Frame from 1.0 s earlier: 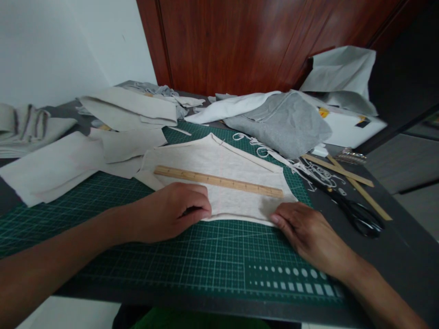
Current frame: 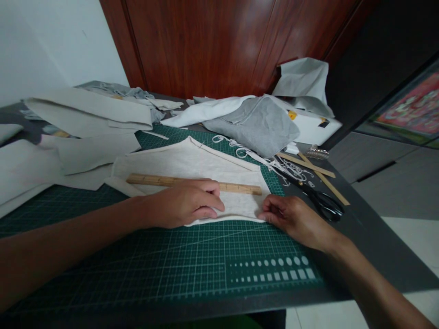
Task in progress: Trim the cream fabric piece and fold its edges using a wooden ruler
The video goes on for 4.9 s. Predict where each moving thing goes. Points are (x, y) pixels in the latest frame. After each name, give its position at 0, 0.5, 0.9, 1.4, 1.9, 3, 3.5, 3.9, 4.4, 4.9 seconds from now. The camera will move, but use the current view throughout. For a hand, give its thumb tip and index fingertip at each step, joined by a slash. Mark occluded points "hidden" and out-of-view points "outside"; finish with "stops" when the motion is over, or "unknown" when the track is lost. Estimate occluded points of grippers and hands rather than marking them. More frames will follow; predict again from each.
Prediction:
cream fabric piece: (192, 173) (192, 174) (191, 171) (183, 177) (193, 184) stops
wooden ruler: (195, 183) (195, 183) (197, 177) (197, 190) (205, 212) (210, 221) (225, 219) (226, 221) (225, 220) (229, 220)
left hand: (217, 213)/(221, 217) (213, 225)/(231, 221) (215, 228)/(234, 225) (208, 231)/(213, 233) (177, 236)/(192, 244) (178, 237)/(185, 242) (198, 227)/(214, 228) (199, 231)/(206, 234) (192, 235)/(220, 231) (199, 239)/(228, 233)
right hand: (259, 214)/(267, 219) (259, 216)/(269, 222) (243, 191)/(240, 189) (224, 192)/(224, 192) (247, 212)/(245, 212) (262, 222)/(259, 220) (260, 221)/(259, 218) (261, 225)/(260, 221) (259, 224)/(260, 222) (245, 236)/(255, 221)

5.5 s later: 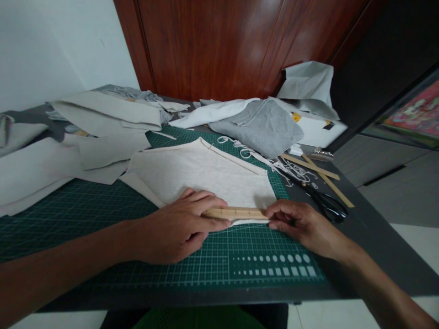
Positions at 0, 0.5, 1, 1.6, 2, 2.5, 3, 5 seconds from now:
cream fabric piece: (202, 178) (202, 178) (202, 178) (202, 178) (202, 178) (202, 178) (202, 178) (123, 275)
wooden ruler: (237, 214) (242, 212) (245, 213) (247, 214) (253, 215) (242, 215) (242, 215) (251, 286)
left hand: (206, 232)/(237, 229) (210, 221)/(235, 227) (207, 209)/(218, 223) (208, 220)/(218, 229) (201, 223)/(214, 227) (196, 224)/(212, 227) (204, 221)/(205, 228) outside/(211, 325)
right hand: (269, 224)/(269, 224) (281, 220)/(280, 226) (269, 216)/(278, 228) (262, 220)/(260, 214) (251, 218)/(244, 215) (251, 221)/(254, 219) (248, 220)/(252, 218) (272, 283)/(287, 287)

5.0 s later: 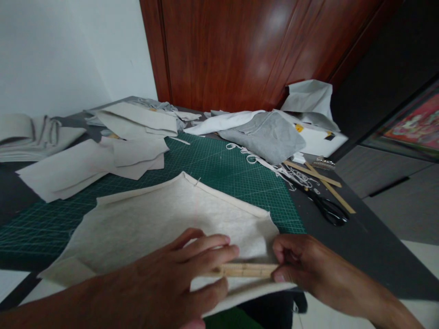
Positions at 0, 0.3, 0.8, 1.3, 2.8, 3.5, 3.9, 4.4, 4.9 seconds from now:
cream fabric piece: (168, 233) (164, 223) (170, 223) (178, 230) (178, 243) (186, 242) (184, 227) (195, 216) (193, 219)
wooden ruler: (257, 271) (267, 261) (307, 253) (292, 247) (265, 246) (266, 204) (263, 208) (268, 224) (253, 216)
left hand: (205, 320)/(223, 296) (203, 275)/(236, 234) (200, 298)/(248, 266) (241, 306)/(257, 290) (256, 320)/(250, 315) (269, 295)/(263, 289) (234, 230)/(242, 221) (224, 221)/(237, 192) (225, 210)/(228, 200)
right hand: (276, 272)/(289, 275) (277, 262)/(285, 263) (309, 253)/(320, 271) (291, 247)/(312, 268) (265, 238)/(252, 211) (260, 196)/(263, 200) (260, 196)/(261, 206) (250, 218)/(247, 210) (240, 207)/(242, 195)

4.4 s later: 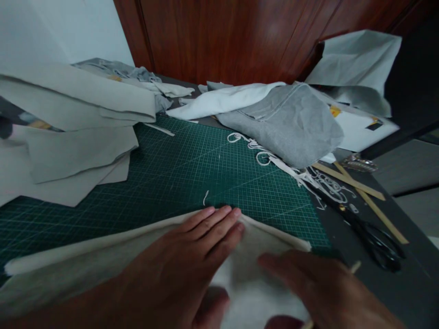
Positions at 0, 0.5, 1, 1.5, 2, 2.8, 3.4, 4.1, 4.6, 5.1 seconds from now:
cream fabric piece: (171, 279) (171, 278) (170, 275) (173, 290) (174, 298) (184, 269) stops
wooden ruler: (309, 322) (274, 285) (268, 265) (272, 269) (282, 246) (281, 234) (281, 228) (281, 221) (278, 218) (277, 214)
left hand: (222, 286)/(246, 231) (224, 266)/(230, 236) (215, 264)/(231, 218) (200, 232)/(227, 211) (193, 212)/(215, 204) (227, 254)/(237, 235) (226, 259)/(240, 234) (223, 258)/(238, 227) (227, 258)/(239, 226) (228, 262)/(238, 224)
right hand: (273, 305)/(261, 259) (252, 267)/(252, 224) (265, 265)/(260, 217) (264, 290)/(258, 225) (266, 248)/(255, 227) (267, 240)/(251, 219) (266, 235)/(250, 215) (272, 231)/(260, 212) (271, 231)/(256, 209) (269, 225)/(253, 207)

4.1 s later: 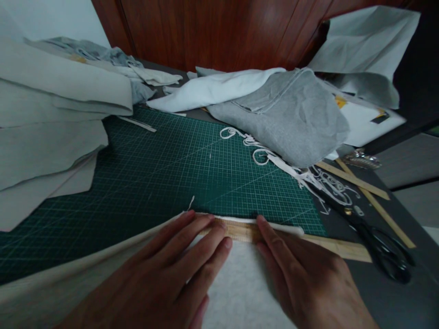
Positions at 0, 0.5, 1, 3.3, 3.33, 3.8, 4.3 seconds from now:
wooden ruler: (283, 238) (280, 233) (278, 228) (278, 236) (278, 236) (279, 233) (281, 237)
left hand: (212, 287)/(232, 246) (217, 288)/(233, 243) (218, 294)/(232, 242) (234, 297)/(248, 266) (236, 298)/(248, 266) (239, 297)/(248, 257) unknown
right hand: (273, 249)/(257, 224) (271, 246)/(252, 220) (268, 239)/(249, 216) (279, 249)/(264, 227) (278, 248)/(264, 227) (278, 247)/(264, 227) (281, 252)/(267, 243)

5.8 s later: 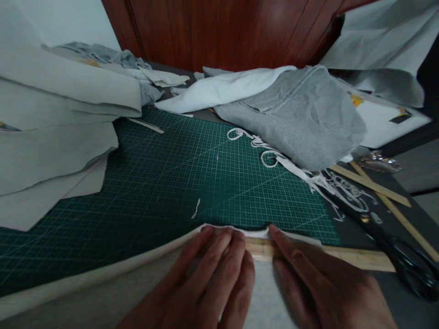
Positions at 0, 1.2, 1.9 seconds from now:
left hand: (240, 297)/(251, 261) (252, 328)/(255, 254) outside/(254, 261)
right hand: (286, 262)/(267, 235) (285, 257)/(283, 223) (258, 223)/(259, 203)

